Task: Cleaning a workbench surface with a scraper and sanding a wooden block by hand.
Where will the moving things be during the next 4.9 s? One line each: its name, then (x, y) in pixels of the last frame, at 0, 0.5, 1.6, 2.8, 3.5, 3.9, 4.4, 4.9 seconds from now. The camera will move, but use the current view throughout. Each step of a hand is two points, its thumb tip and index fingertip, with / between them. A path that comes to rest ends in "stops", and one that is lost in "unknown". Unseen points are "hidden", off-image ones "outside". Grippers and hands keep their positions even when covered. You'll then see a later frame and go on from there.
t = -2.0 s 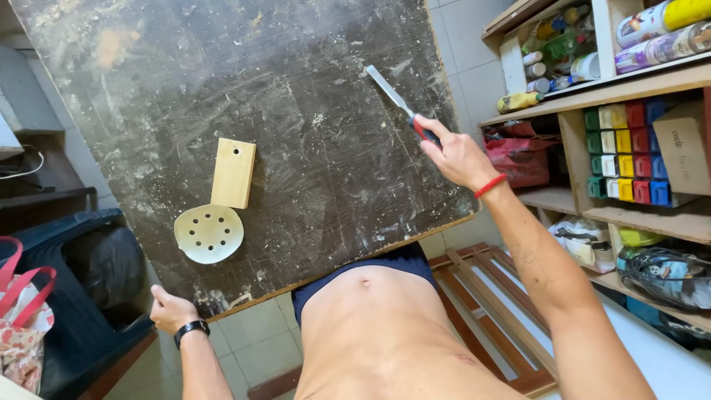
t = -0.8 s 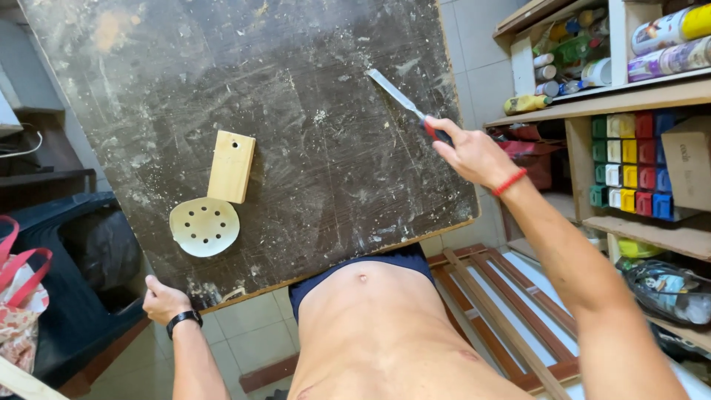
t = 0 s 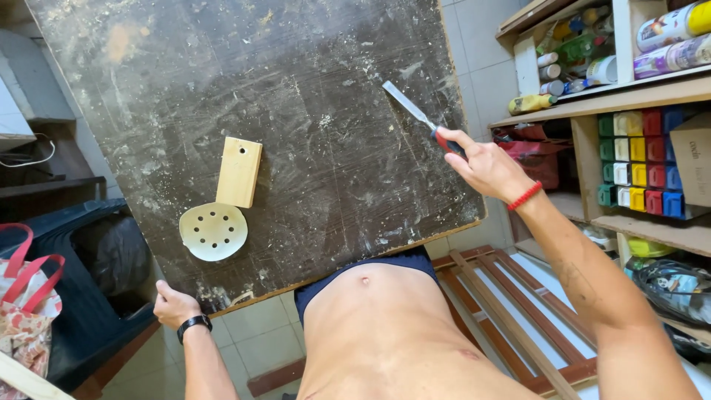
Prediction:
chisel with red and blue handle: (423, 120) (414, 116) (406, 119) (415, 123) (406, 117) (398, 118) (391, 115) (397, 122)
left hand: (155, 284)/(180, 293) (156, 282)/(178, 289) (157, 282)/(176, 288) (161, 281)/(167, 285) stops
right hand: (449, 157)/(441, 131) (438, 152)/(431, 131) (426, 158)/(422, 138) (437, 165)/(432, 146) (423, 160)/(420, 141) (413, 165)/(409, 144) (396, 163)/(395, 141) (405, 173)/(405, 145)

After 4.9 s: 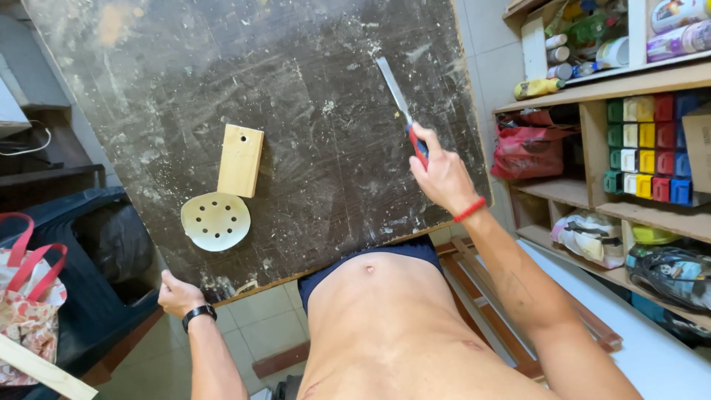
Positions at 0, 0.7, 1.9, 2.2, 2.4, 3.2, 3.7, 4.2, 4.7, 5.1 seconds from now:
chisel with red and blue handle: (404, 109) (406, 107) (403, 112) (401, 107) (404, 113) (396, 92) (400, 90) (395, 81) (392, 72) (404, 81)
right hand: (413, 162)/(412, 133) (417, 160)/(415, 130) (416, 159)/(414, 132) (413, 155)/(413, 129) (417, 160)/(415, 133) (409, 140)/(408, 115) (411, 140)/(411, 113) (403, 129)/(404, 105) (400, 124)/(402, 97) (415, 130)/(415, 103)

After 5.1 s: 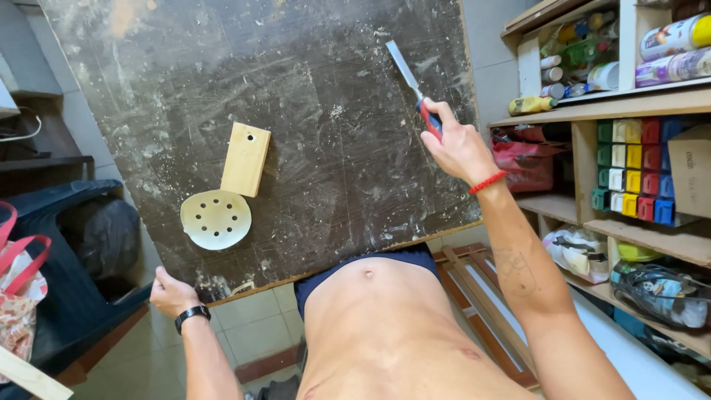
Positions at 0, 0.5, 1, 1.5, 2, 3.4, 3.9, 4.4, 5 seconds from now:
chisel with red and blue handle: (417, 89) (416, 78) (419, 73) (421, 75) (420, 80) (413, 80) (414, 86) (413, 84) (409, 78)
right hand: (425, 137)/(426, 110) (431, 129)/(429, 102) (438, 118)/(435, 93) (436, 126)/(435, 97) (438, 128)/(435, 98) (427, 128)/(427, 103) (429, 134)/(428, 106) (427, 131)/(427, 104) (424, 125)/(423, 99)

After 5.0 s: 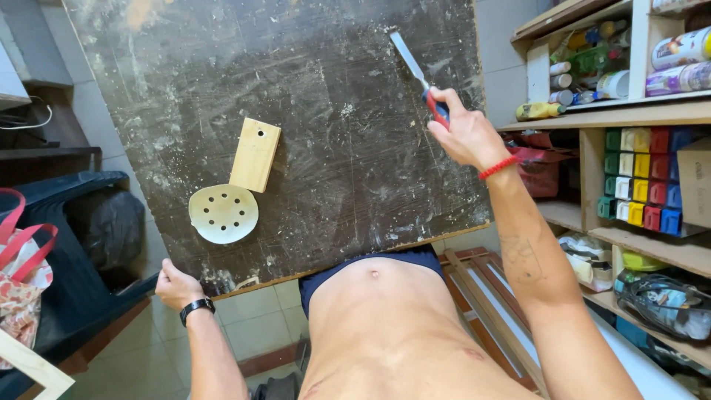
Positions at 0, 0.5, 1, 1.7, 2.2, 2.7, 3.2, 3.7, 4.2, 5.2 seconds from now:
chisel with red and blue handle: (421, 79) (426, 85) (426, 84) (424, 84) (421, 81) (420, 78) (421, 98) (409, 117) (409, 125) (423, 123)
right hand: (434, 127)/(435, 101) (440, 134)/(439, 109) (440, 129)/(439, 104) (437, 131)/(437, 107) (432, 129)/(434, 105) (426, 127)/(429, 101) (434, 147)/(434, 121) (423, 163)/(420, 139) (424, 171)/(420, 146) (445, 165)/(439, 141)

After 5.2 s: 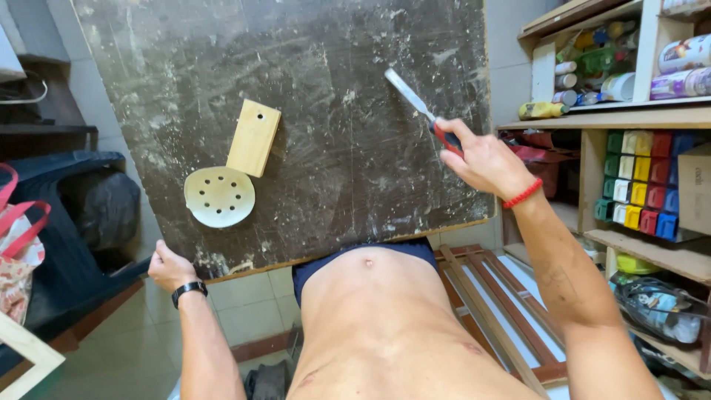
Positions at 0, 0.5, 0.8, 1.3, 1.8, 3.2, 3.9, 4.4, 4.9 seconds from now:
chisel with red and blue handle: (425, 111) (423, 105) (423, 105) (413, 101) (407, 105) (458, 114) (461, 105) (463, 110) (461, 133)
right hand: (446, 155)/(441, 131) (445, 150)/(441, 126) (444, 151)/(440, 127) (432, 149)/(429, 123) (423, 154)/(422, 128) (454, 162)/(461, 134) (462, 151)/(466, 130) (462, 157)/(466, 133) (465, 176)/(471, 147)

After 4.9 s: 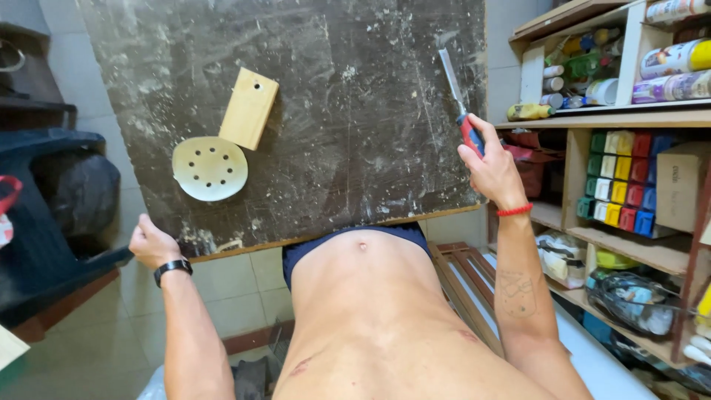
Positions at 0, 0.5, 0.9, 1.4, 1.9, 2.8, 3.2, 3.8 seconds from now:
chisel with red and blue handle: (461, 104) (503, 162) (496, 206) (488, 223) (495, 223) stops
right hand: (464, 149)/(470, 120) (496, 205)/(515, 179) (493, 249)/(495, 240) (488, 268)/(497, 246) (503, 263)/(509, 235) stops

